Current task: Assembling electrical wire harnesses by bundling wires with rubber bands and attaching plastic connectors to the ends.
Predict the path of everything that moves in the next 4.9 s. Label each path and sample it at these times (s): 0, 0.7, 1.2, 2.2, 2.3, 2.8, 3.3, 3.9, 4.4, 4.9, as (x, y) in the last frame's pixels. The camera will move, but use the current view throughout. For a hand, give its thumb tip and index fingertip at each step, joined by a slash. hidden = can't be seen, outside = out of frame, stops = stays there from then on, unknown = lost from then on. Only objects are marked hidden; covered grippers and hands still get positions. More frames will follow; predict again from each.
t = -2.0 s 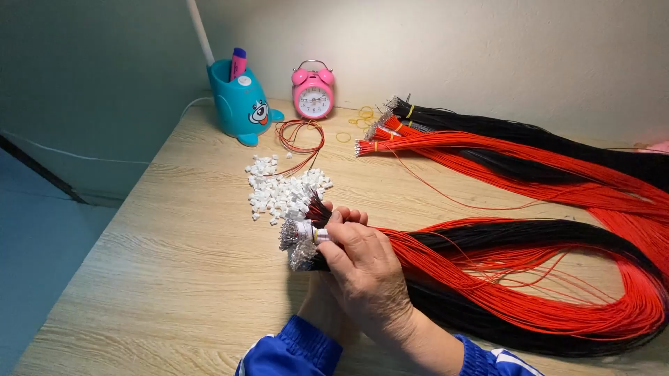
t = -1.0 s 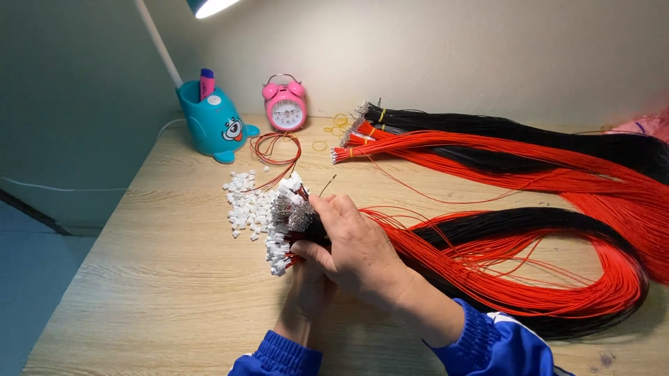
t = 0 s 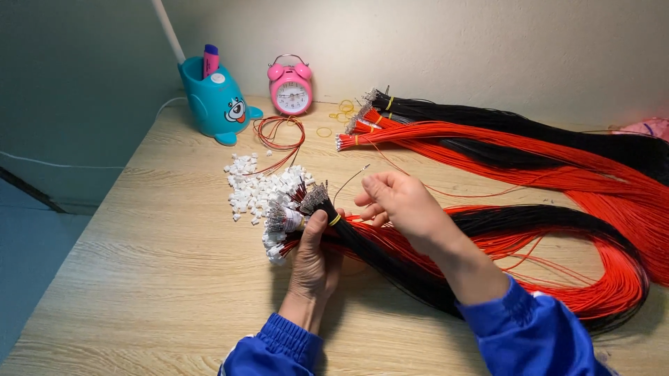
red and black wire bundle with white connectors: (444, 261) (431, 257) (434, 260) (455, 269) (455, 268) (466, 252) (466, 246) (464, 250) (461, 253) (469, 248)
left hand: (322, 214)/(329, 209) (324, 210)/(326, 202) (326, 211)/(330, 198) (321, 214)/(327, 209) (322, 214)/(328, 211) (315, 218)/(327, 201) (315, 219)/(331, 205) (309, 208)/(335, 195) (314, 227)/(337, 226) (339, 299)/(336, 272)
right hand: (366, 177)/(362, 186) (328, 184)/(328, 181) (335, 198)/(334, 199) (393, 259)/(396, 257) (381, 253)/(385, 252) (331, 214)/(325, 207) (333, 203)/(328, 200) (300, 228)/(316, 193) (300, 204)/(310, 193) (319, 252)/(355, 177)

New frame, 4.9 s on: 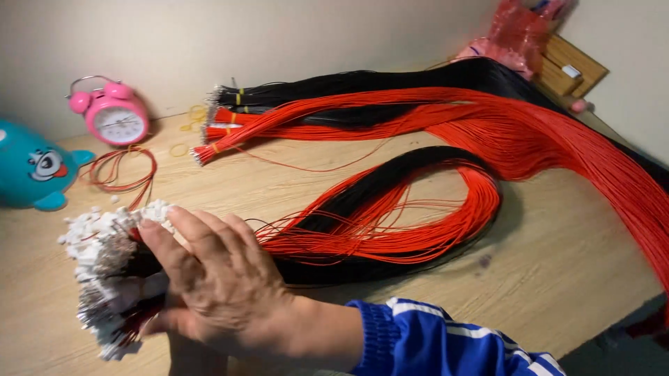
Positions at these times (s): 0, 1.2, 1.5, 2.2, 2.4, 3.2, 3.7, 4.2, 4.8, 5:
red and black wire bundle with white connectors: (334, 235) (510, 40) (348, 172) (342, 278) (333, 274) (314, 263) (309, 258) (305, 260) (297, 243) (299, 238)
right hand: (135, 336)/(149, 227) outside (575, 111)/(588, 133) (450, 200)/(450, 178) (438, 205)/(438, 154) (373, 330)/(309, 237) (345, 266)/(310, 203) (341, 285)/(312, 219) (332, 226)/(324, 215) (333, 225)/(328, 207)

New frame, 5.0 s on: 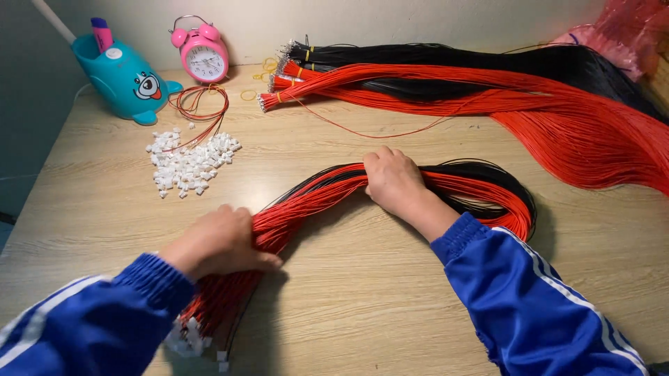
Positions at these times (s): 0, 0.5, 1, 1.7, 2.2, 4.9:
red and black wire bundle with white connectors: (340, 186) (354, 191) (363, 238) (335, 260) (332, 258) (224, 211)
left hand: (288, 266)/(241, 235) (260, 256)/(233, 245) (313, 254)/(284, 251) (322, 260)/(300, 253) (320, 246)/(327, 230) unknown
right hand: (374, 186)/(374, 168) (401, 214)/(418, 157) (365, 204)/(397, 197) (327, 223)/(341, 216) (329, 221)/(345, 210) (290, 203)/(277, 178)

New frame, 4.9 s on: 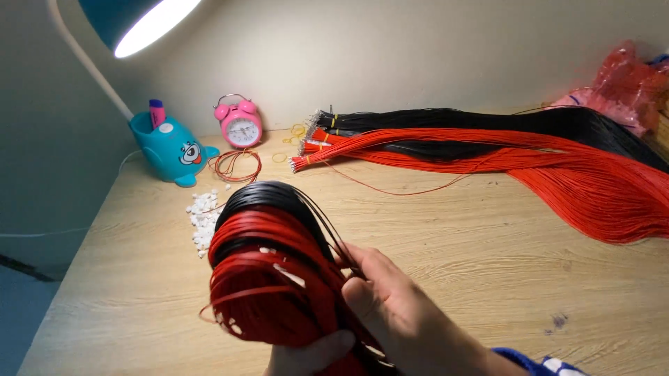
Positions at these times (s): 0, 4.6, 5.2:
red and black wire bundle with white connectors: (287, 287) hidden (328, 282)
right hand: (356, 283)/(329, 249) (310, 211)/(279, 186) (330, 284)/(326, 297)

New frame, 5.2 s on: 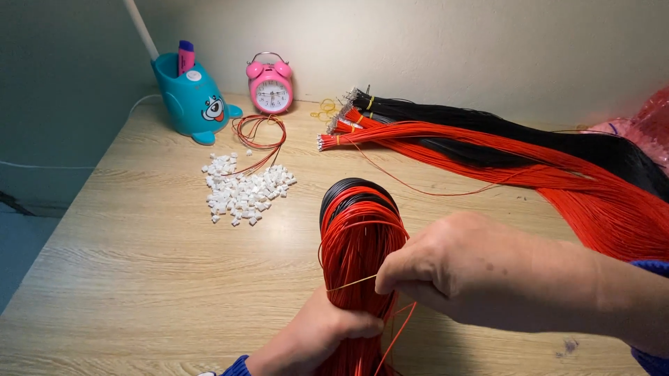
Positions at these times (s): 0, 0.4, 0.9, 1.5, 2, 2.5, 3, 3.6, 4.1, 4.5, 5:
red and black wire bundle with white connectors: (361, 277) (336, 283) (329, 293) (344, 316) (260, 306) outside outside outside hidden hidden hidden
yellow rubber band: (353, 283) (360, 298) (352, 311) (324, 340) (220, 355) outside outside hidden hidden hidden hidden
red wire bundle: (507, 148) (507, 148) (507, 148) (507, 148) (507, 148) (507, 148) (507, 148) (507, 148) (507, 148) (507, 148) (477, 118)
left hand: (379, 331)/(385, 292) (358, 308)/(362, 296) (336, 312)/(358, 277) (335, 368)/(344, 340) outside/(248, 314) outside outside outside (27, 271)/outside (338, 155)/(323, 143) (344, 160)/(329, 160)
right hand: (395, 288)/(386, 300) (404, 312)/(427, 311) (364, 288)/(366, 288) (350, 325)/(326, 323) (239, 323)/(230, 308) outside outside/(145, 345) outside/(144, 361) (288, 367)/(278, 314) (468, 269)/(480, 228) (352, 150)/(354, 121)

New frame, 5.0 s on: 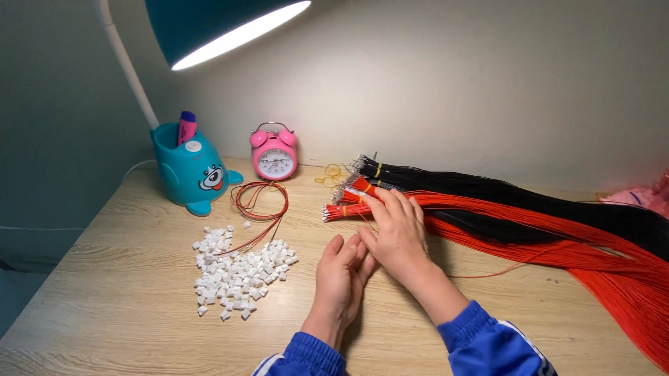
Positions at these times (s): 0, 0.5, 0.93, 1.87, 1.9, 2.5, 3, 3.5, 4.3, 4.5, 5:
red wire bundle: (512, 213) (467, 215) (468, 222) (512, 249) (514, 250) (514, 254) (528, 255) (519, 261) stops
left hand: (357, 243)/(339, 237) (349, 233)/(350, 233) (359, 239)/(364, 232) (376, 250)/(374, 254) (376, 250)/(373, 254) (370, 248)/(370, 255) (380, 250)/(375, 252) (368, 247)/(376, 243) (369, 246)/(374, 237) (342, 233)/(348, 224) (381, 248)/(386, 246)
right hand: (365, 229)/(367, 198) (384, 238)/(376, 219) (376, 259)/(377, 241) (385, 266)/(382, 252) (384, 266)/(381, 251) (385, 262)/(383, 245) (389, 260)/(386, 240) (384, 262)/(380, 244) (388, 258)/(383, 239) stops

